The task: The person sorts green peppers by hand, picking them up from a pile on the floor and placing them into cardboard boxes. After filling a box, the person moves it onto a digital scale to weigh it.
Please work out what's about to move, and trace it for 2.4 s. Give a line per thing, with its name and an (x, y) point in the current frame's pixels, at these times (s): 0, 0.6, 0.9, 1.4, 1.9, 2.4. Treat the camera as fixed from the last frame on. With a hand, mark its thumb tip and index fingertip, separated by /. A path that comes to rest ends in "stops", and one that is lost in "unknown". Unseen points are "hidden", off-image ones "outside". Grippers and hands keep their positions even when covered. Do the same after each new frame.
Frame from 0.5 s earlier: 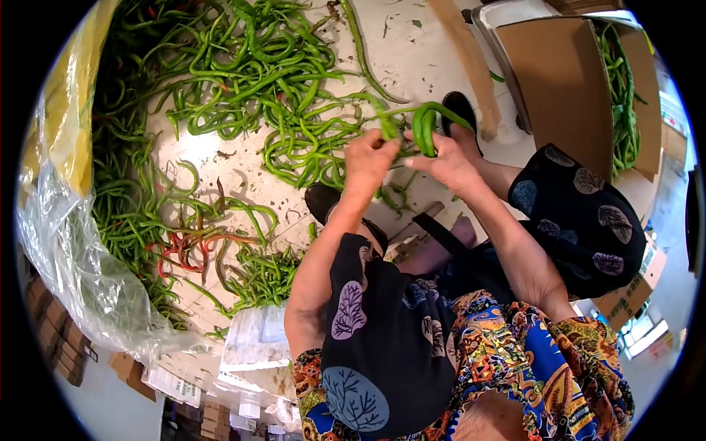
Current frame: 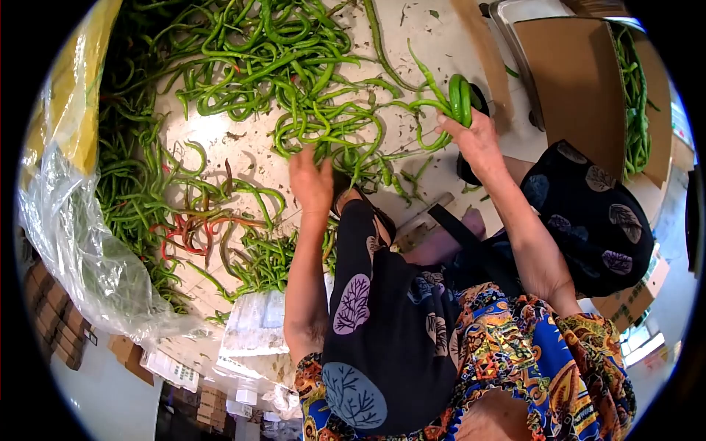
bunch of green peppers: (458, 105) (461, 106) (457, 108) (443, 147) (495, 164) (492, 159)
slender light green pepper: (430, 82) (441, 75) (433, 81) (416, 114) (493, 118) (485, 117)
long green pepper: hidden (296, 131) (274, 151) (396, 130) (452, 115) (452, 111)
left hand: (324, 160)/(312, 145) (291, 143)/(284, 137) (263, 167)/(260, 164) (355, 157)/(349, 146) (281, 167)/(279, 164) (305, 211)/(294, 203)
right hand: (443, 120)/(442, 112) (441, 118)/(437, 114) (431, 122)/(428, 123) (435, 155)/(429, 134) (485, 163)/(482, 138) (477, 162)/(474, 141)

